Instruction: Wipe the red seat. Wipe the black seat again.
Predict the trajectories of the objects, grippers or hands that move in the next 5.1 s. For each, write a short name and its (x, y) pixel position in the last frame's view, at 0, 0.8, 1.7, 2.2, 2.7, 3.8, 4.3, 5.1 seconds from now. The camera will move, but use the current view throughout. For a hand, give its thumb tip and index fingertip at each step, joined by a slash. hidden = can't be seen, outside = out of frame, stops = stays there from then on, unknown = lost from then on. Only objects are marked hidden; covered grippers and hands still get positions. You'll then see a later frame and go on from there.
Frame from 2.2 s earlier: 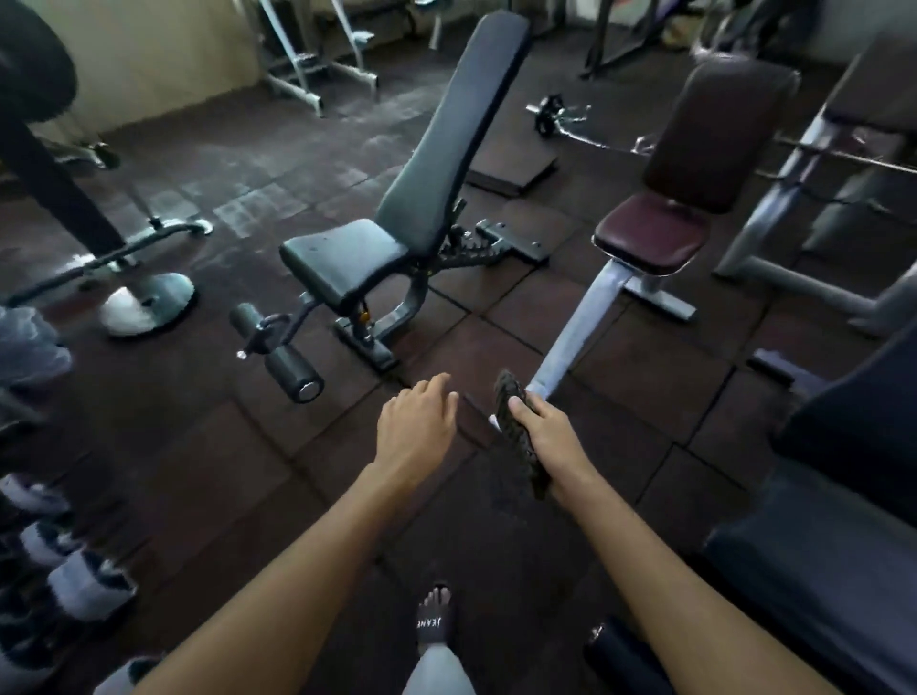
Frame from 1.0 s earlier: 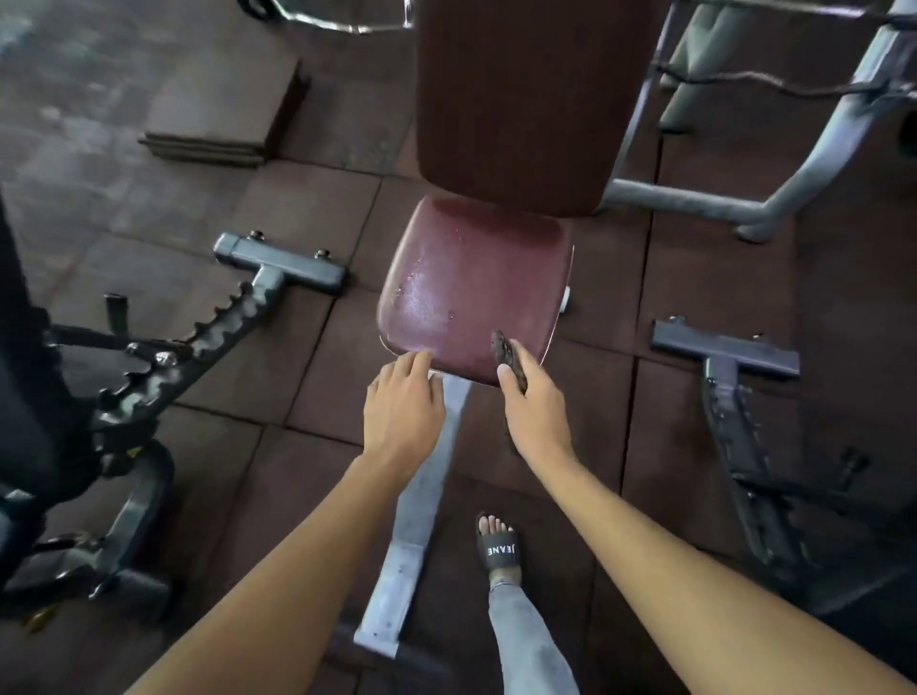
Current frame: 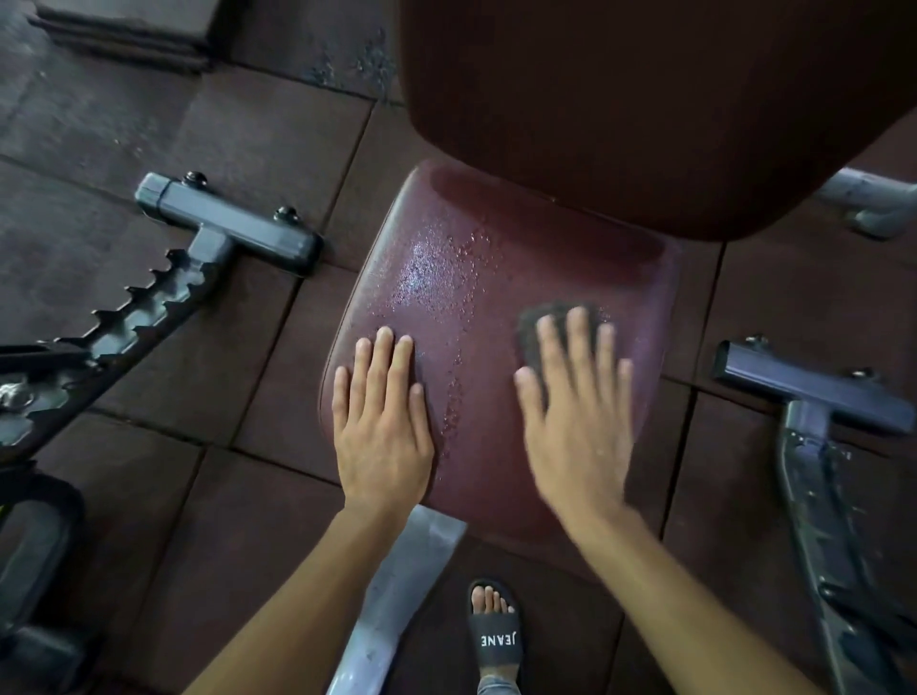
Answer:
dark cleaning sponge: (562, 365) (495, 333) (379, 367) (425, 316) (469, 270) (445, 403) (271, 492) outside
left hand: (408, 385)/(396, 339) (405, 388)/(397, 340) (391, 334)/(330, 318) (457, 304)/(414, 256) (495, 270)/(479, 213) (377, 421)/(355, 369) (174, 514)/(148, 450) outside
right hand: (531, 370)/(555, 320) (493, 319)/(498, 278) (578, 347)/(577, 307) (533, 348)/(572, 299) (546, 349)/(573, 302) (418, 421)/(447, 360) (242, 490)/(261, 438) outside

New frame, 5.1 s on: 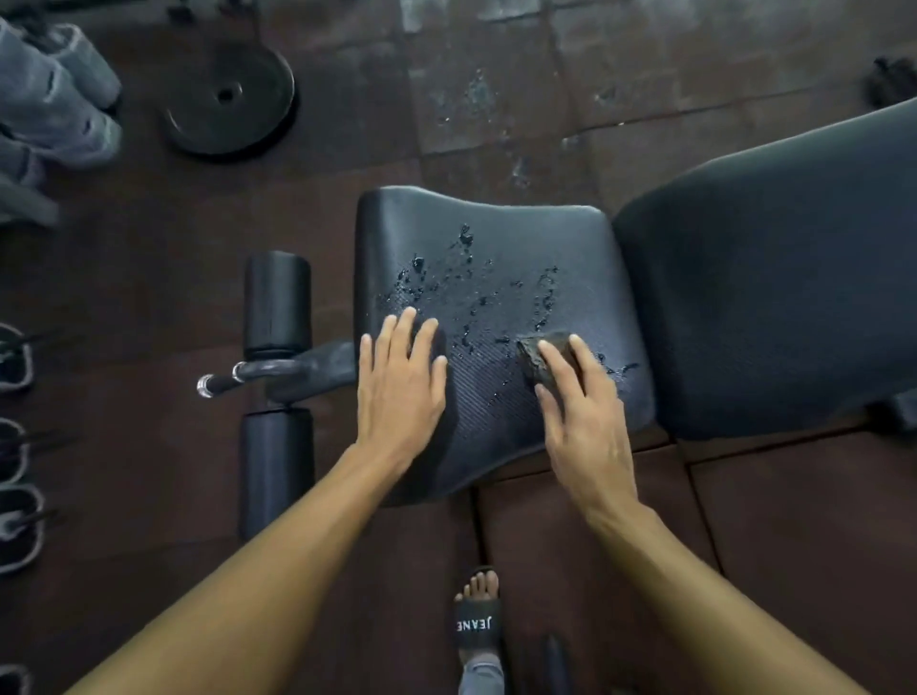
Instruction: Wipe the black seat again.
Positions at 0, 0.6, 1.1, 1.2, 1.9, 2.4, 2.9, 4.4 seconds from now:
dark cleaning sponge: (559, 380) (520, 395) (569, 403) (554, 375) (567, 240) (471, 246) (410, 231) (390, 278)
left hand: (436, 364)/(427, 327) (442, 348)/(430, 314) (449, 327)/(437, 299) (450, 327)/(438, 298) (449, 329)/(439, 299) (483, 228)/(465, 200) (432, 196)/(398, 166) (410, 250)/(379, 221)
right hand: (541, 391)/(547, 349) (508, 417)/(501, 375) (557, 430)/(550, 385) (546, 400)/(531, 361) (552, 247)/(553, 215) (551, 248)/(560, 218) (553, 268)/(562, 233) (554, 309)/(569, 271)

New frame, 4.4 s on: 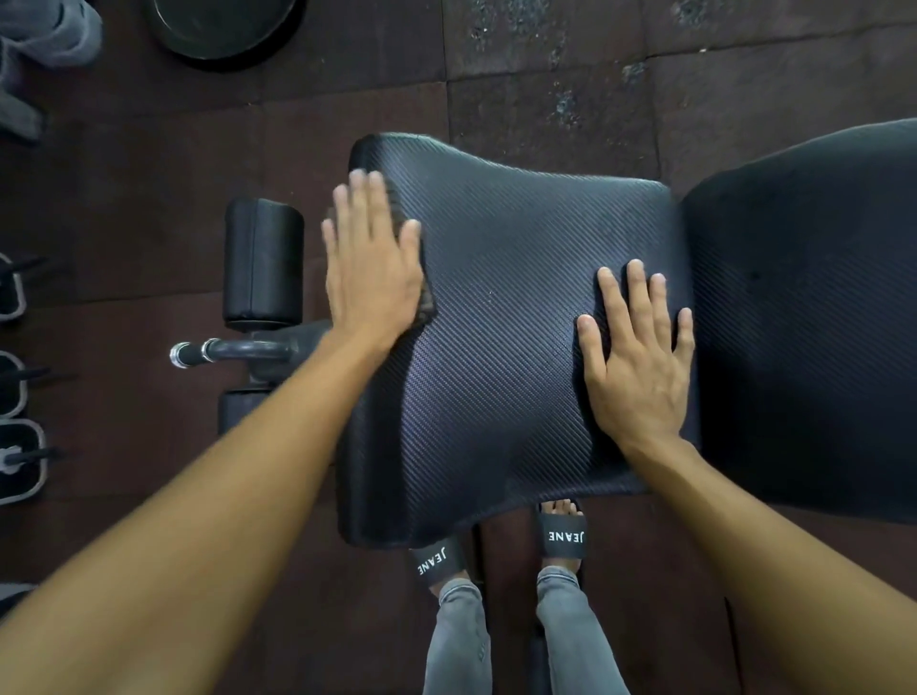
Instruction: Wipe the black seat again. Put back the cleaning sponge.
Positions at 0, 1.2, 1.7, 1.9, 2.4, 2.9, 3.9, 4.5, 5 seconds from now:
dark cleaning sponge: (383, 261) (508, 409) (504, 398) (510, 400) (455, 385) hidden hidden hidden hidden
left hand: (410, 228)/(372, 183) (439, 368)/(414, 317) (432, 402)/(402, 343) (432, 402)/(402, 343) (353, 427)/(310, 368) unknown
right hand: (589, 323)/(615, 271) (525, 356)/(538, 314) (476, 397)/(509, 345) (485, 392)/(507, 344) (433, 361)/(437, 316) unknown

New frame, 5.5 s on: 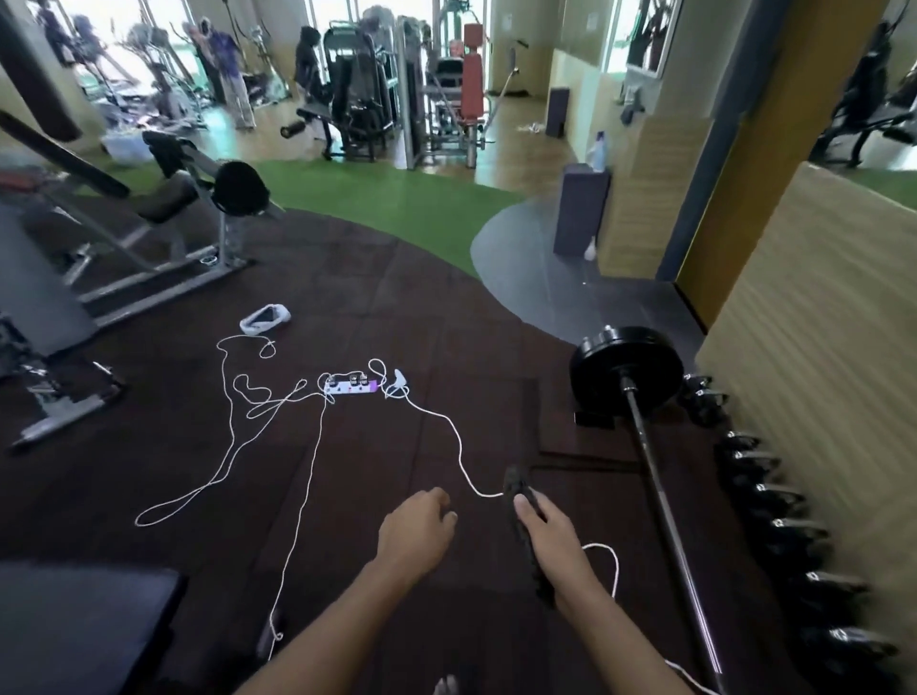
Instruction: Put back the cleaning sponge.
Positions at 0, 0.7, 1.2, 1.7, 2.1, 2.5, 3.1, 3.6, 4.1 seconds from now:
dark cleaning sponge: (527, 533) (511, 267) (509, 192) (510, 157) (525, 147) (545, 132) (598, 121) (632, 108) (642, 113)
left hand: (453, 509)/(450, 503) (484, 253)/(482, 257) (484, 190)/(482, 194) (492, 152)/(491, 155) (513, 139)/(513, 142) (538, 123)/(539, 126) (609, 110)/(603, 117) (635, 104)/(636, 101) (638, 111)/(639, 110)
right hand: (514, 500)/(500, 493) (507, 249)/(507, 254) (505, 181)/(503, 186) (508, 148)/(506, 153) (524, 139)/(523, 144) (546, 125)/(545, 128) (602, 115)/(605, 117) (637, 104)/(638, 107) (646, 111)/(653, 112)

